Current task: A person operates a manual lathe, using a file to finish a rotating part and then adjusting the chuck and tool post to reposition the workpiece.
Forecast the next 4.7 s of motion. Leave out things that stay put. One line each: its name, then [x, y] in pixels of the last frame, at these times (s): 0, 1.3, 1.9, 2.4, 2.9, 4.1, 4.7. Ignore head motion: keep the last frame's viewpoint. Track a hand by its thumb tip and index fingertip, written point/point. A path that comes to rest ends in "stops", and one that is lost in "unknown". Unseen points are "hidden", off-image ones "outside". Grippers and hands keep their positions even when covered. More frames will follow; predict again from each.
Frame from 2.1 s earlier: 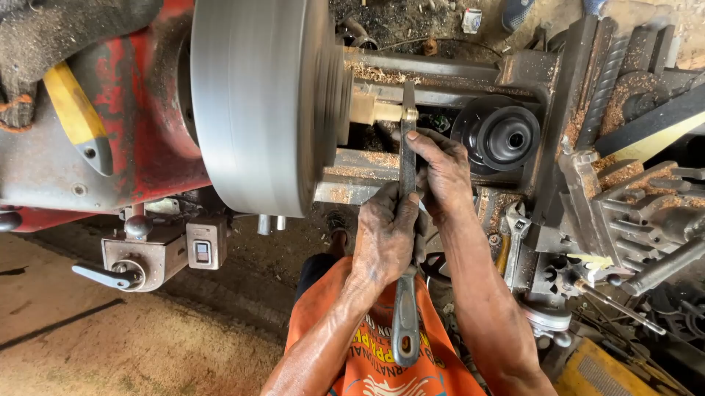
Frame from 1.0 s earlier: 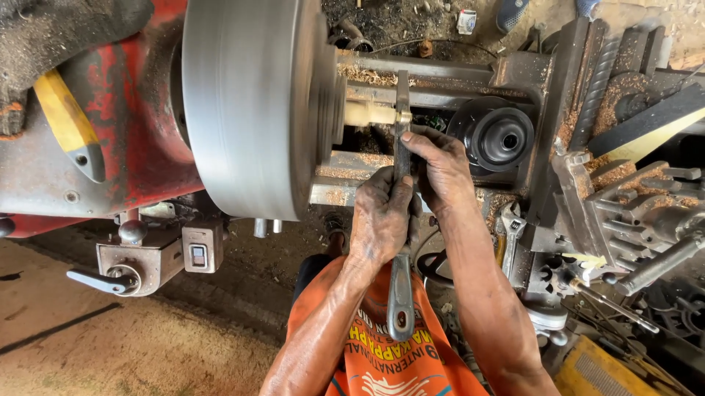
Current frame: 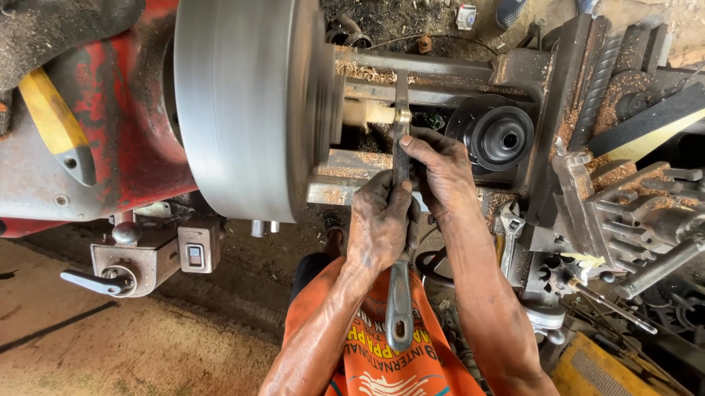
flat metal file with grey handle: [401, 209] [400, 203] [400, 204] [390, 159] stops
blue-grey switch lever: [93, 283] [93, 283] [93, 283] [93, 283] [93, 283] [90, 278] [58, 313]
left hand: [406, 179]/[421, 187] [404, 174]/[415, 177] [405, 175]/[411, 176] [386, 185]/[376, 176] [293, 276]/[298, 268] [117, 277]/[76, 272] [135, 315]/[140, 302]
right hand: [399, 137]/[408, 131] [398, 132]/[407, 124] [398, 134]/[411, 126] [394, 127]/[403, 117] [415, 133]/[413, 110] [401, 105]/[397, 106] [446, 109]/[430, 79]

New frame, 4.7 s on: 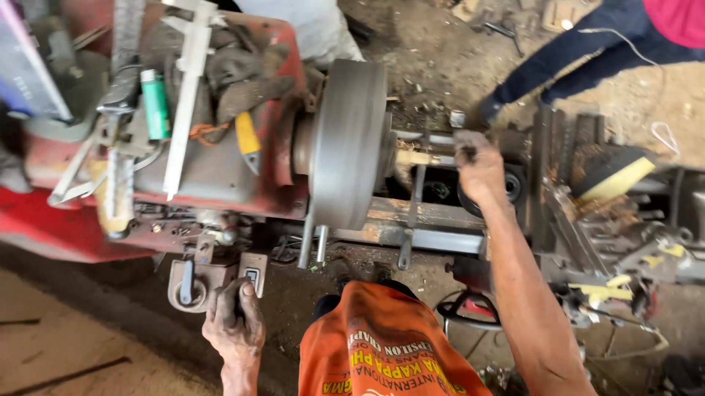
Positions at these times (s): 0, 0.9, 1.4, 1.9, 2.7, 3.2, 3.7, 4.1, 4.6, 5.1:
black round pulley assembly: [496, 189] [496, 189] [496, 189] [496, 189] [496, 189] [496, 189] [496, 189] [489, 187] [467, 180] [438, 161]
left hand: [245, 287]/[245, 280] [324, 238]/[317, 226] [390, 82]/[358, 67] [390, 39]/[363, 46] [402, 17]/[359, 51] [394, 25]/[342, 54] [409, 10]/[357, 50] [397, 20]/[362, 60] [393, 32]/[348, 94] [388, 105]/[330, 63]
right hand: [465, 157]/[453, 137] [432, 160]/[435, 173] [431, 177]/[434, 161] [428, 154]/[436, 144] [431, 150]/[423, 154] [431, 155]/[419, 154] [467, 192]/[520, 154] [484, 194]/[512, 164] [500, 181]/[487, 176] [470, 159]/[453, 144]

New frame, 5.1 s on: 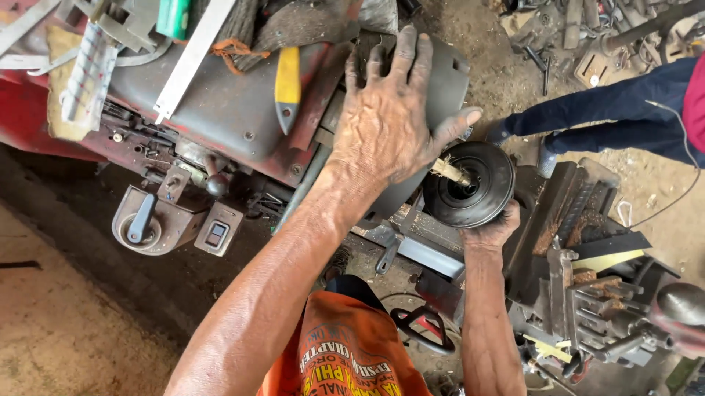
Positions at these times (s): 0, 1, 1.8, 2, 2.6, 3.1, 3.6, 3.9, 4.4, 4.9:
left hand: [474, 116]/[423, 36] [468, 113]/[424, 35] [466, 112]/[433, 39] [466, 109]/[435, 42] [467, 108]/[439, 42] [466, 110]/[439, 43] [468, 110]/[438, 42] [470, 111]/[436, 41] [464, 109]/[432, 39] [457, 111]/[427, 41]
right hand: [505, 197]/[491, 172] [489, 192]/[490, 172] [484, 195]/[498, 167] [485, 194]/[500, 165] [490, 194]/[503, 161] [490, 188]/[496, 165] [507, 169]/[483, 170] [498, 182]/[505, 169] [486, 200]/[509, 170] [496, 197]/[509, 168]

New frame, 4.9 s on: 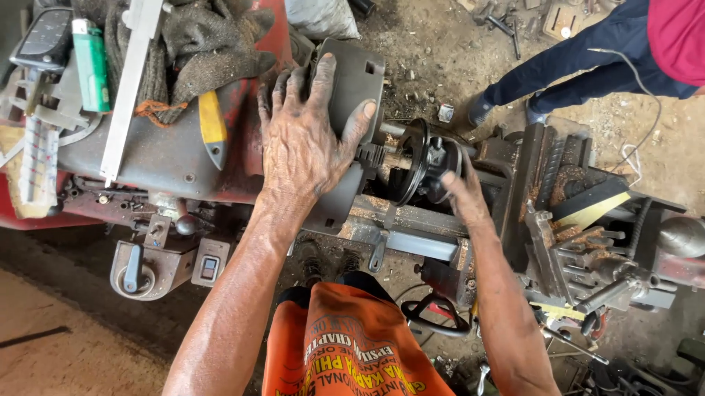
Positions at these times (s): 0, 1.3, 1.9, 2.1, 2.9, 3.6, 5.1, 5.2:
black round pulley assembly: [428, 165] [419, 325] [466, 384] [483, 369] [536, 333] [553, 339] [558, 332] [558, 332]
sprocket with metal shaft: [545, 330] hidden [566, 345] [594, 356] [674, 314] [666, 319] hidden hidden
left hand: [369, 110]/[327, 53] [426, 297]/[430, 283] [484, 365]/[483, 352] [498, 358]/[490, 338] [552, 333]/[536, 325] [602, 345]/[540, 312] [417, 178]/[410, 167] [413, 180]/[408, 171]
right hand: [446, 177]/[465, 145] [485, 342]/[461, 297] [600, 356]/[589, 354] [646, 377]/[636, 368] outside [685, 323]/[701, 321] [416, 163]/[414, 180] [417, 164]/[414, 179]

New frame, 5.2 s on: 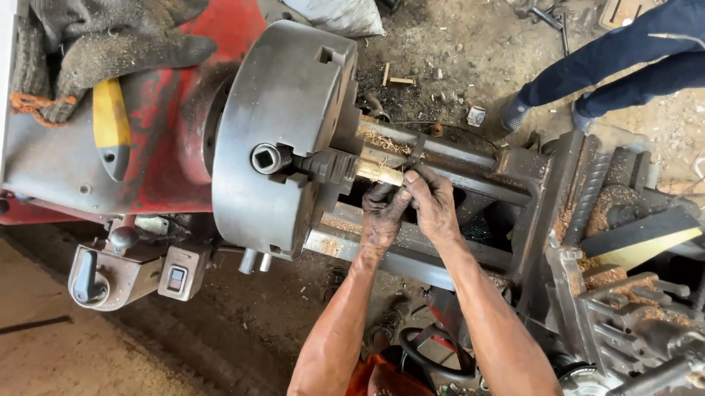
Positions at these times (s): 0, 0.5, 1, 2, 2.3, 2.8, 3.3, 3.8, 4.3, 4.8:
small brass bushing: [398, 177] [407, 179] [400, 179] [400, 178] [409, 182] [423, 185] [477, 302] outside outside hidden
left hand: [410, 193]/[407, 182] [412, 187]/[387, 182] [402, 194]/[394, 188] [398, 196]/[400, 181] [394, 198]/[401, 183] [392, 197]/[398, 183] [427, 237]/[424, 222] outside outside outside
right hand: [408, 175]/[405, 193] [421, 164]/[416, 174] [412, 169]/[412, 186] [411, 177]/[403, 191] [412, 164]/[418, 204] [440, 168]/[435, 203] [477, 309]/[467, 290] outside outside outside

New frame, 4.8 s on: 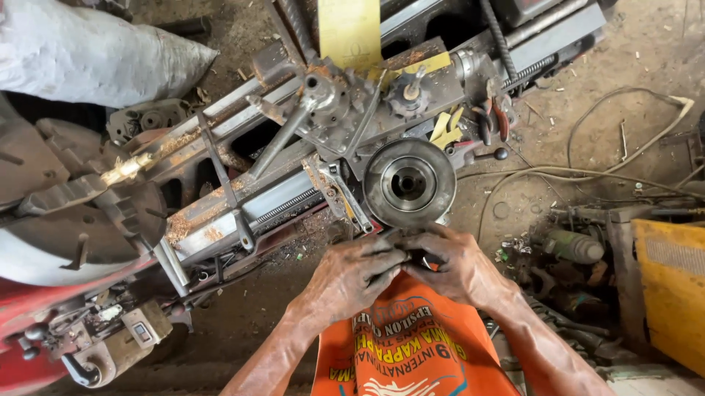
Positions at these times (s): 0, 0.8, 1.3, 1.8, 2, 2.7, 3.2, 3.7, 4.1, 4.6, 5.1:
left hand: [393, 269]/[407, 256] [400, 190]/[401, 192] [408, 189]/[400, 194] [403, 189]/[395, 195] [410, 187]/[400, 193] [409, 188]/[401, 190] [415, 192]/[405, 194] [412, 190]/[403, 192] [410, 190]/[405, 192] [407, 191]/[401, 194] [402, 191]/[400, 194]
right hand: [403, 266]/[393, 245] [436, 200]/[453, 185] [438, 199]/[446, 190] [437, 199]/[445, 190] [438, 196]/[445, 188] [437, 198]/[443, 192] [437, 197]/[444, 195] [437, 198]/[444, 195] [434, 195]/[443, 195] [432, 191]/[443, 194] [432, 200]/[443, 201]

